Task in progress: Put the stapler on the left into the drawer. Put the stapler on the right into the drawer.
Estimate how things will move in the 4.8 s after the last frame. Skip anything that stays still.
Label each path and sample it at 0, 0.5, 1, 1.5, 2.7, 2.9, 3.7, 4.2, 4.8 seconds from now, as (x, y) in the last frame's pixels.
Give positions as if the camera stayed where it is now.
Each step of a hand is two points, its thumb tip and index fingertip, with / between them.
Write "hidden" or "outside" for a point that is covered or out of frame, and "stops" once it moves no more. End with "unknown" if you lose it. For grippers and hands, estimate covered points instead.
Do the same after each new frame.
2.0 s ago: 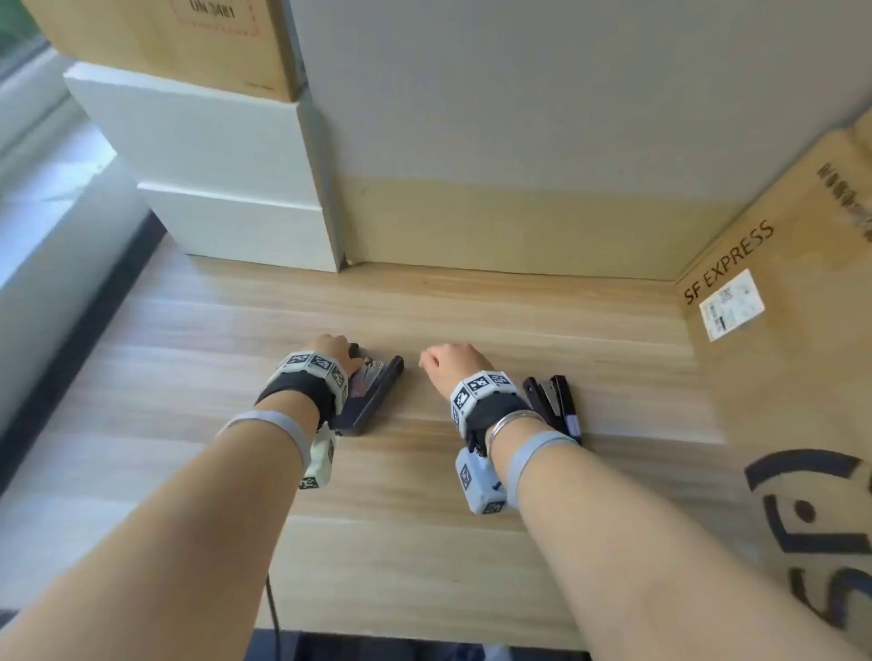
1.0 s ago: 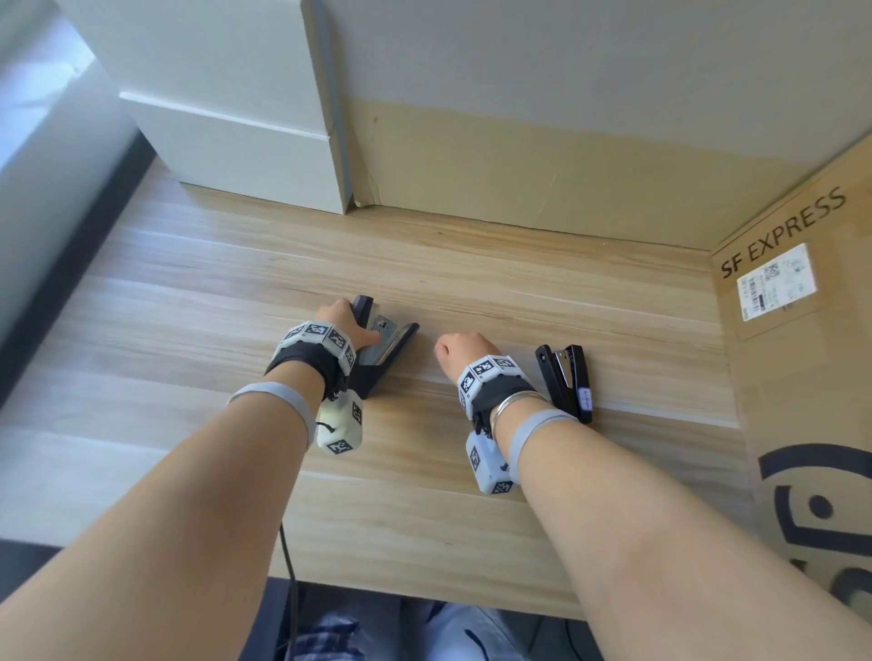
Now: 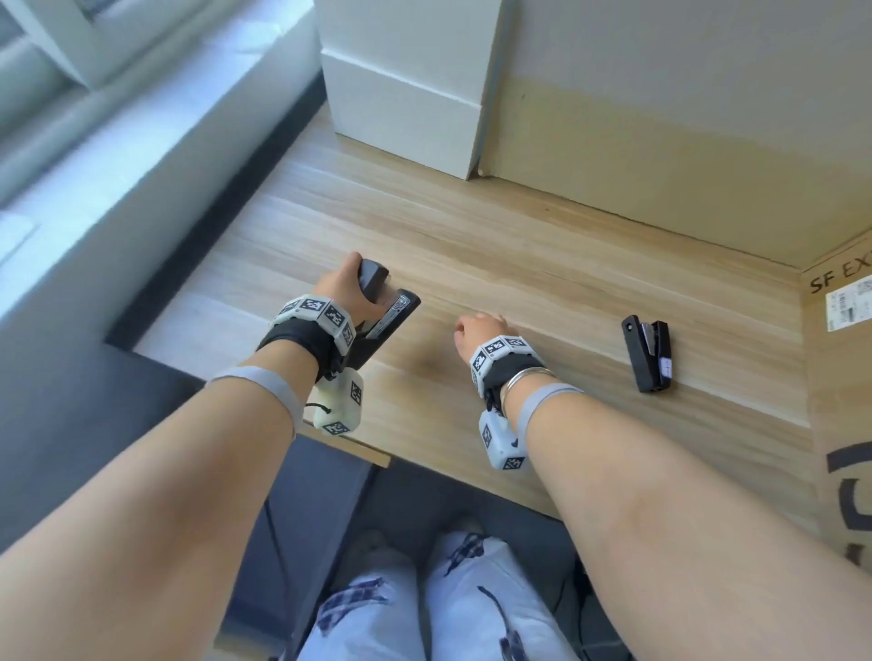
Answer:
large black and grey stapler: (380, 308) (179, 415) (209, 462) (237, 448) (239, 462) stops
small black stapler: (649, 353) (649, 353) (649, 353) (649, 353) (649, 353) (649, 353) (643, 339) (627, 339) (496, 318)
left hand: (390, 303)/(364, 281) (181, 421)/(153, 403) (211, 476)/(190, 459) (241, 459)/(222, 443) (220, 422)/(216, 411) (250, 387)/(248, 379) (500, 327)/(496, 328) (500, 330)/(497, 332) (491, 314)/(483, 325)
right hand: (462, 330)/(457, 329) (337, 362)/(334, 345) (320, 371)/(316, 334) (316, 375)/(319, 338) (318, 374)/(318, 338) (353, 361)/(351, 334) (639, 354)/(645, 326) (633, 351)/(671, 331) (488, 349)/(518, 317)

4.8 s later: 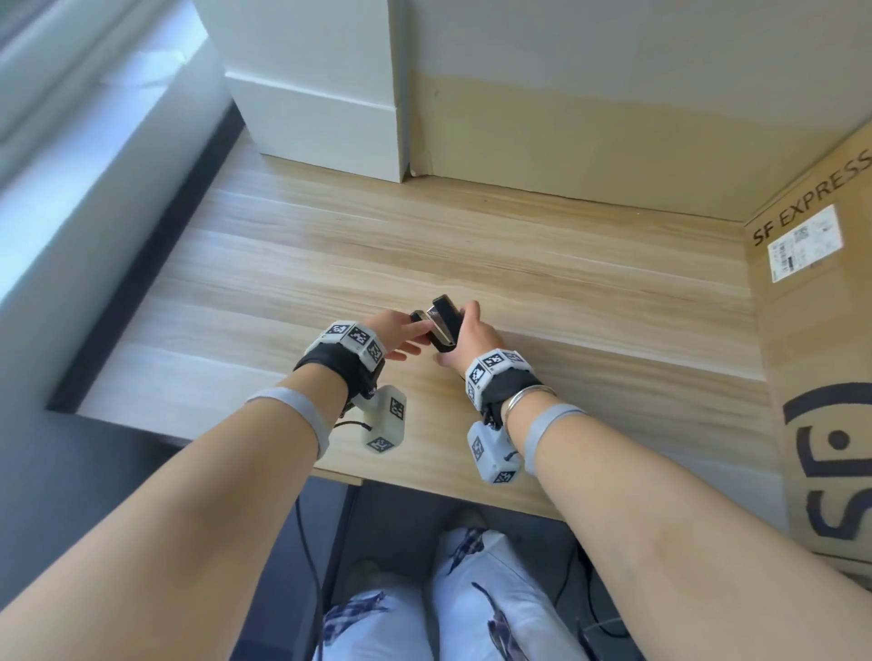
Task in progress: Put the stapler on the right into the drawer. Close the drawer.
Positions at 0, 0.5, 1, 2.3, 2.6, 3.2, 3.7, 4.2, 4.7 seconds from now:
small black stapler: (440, 323) (288, 399) (138, 540) (252, 490) (254, 495) (175, 558) (175, 558) (175, 558) hidden
grey drawer with wooden front: (297, 572) (297, 572) (297, 572) (297, 572) (297, 572) (297, 572) (266, 560) (274, 533) (281, 480)
left hand: (430, 322)/(428, 332) (322, 370)/(322, 374) (212, 485)/(206, 472) (289, 509)/(278, 495) (299, 515)/(283, 503) (174, 593)/(169, 594) outside (198, 629)/(196, 650) (248, 500)/(234, 514)
right hand: (435, 357)/(462, 318) (314, 418)/(327, 337) (321, 387)/(320, 353) (332, 387)/(327, 347) stops

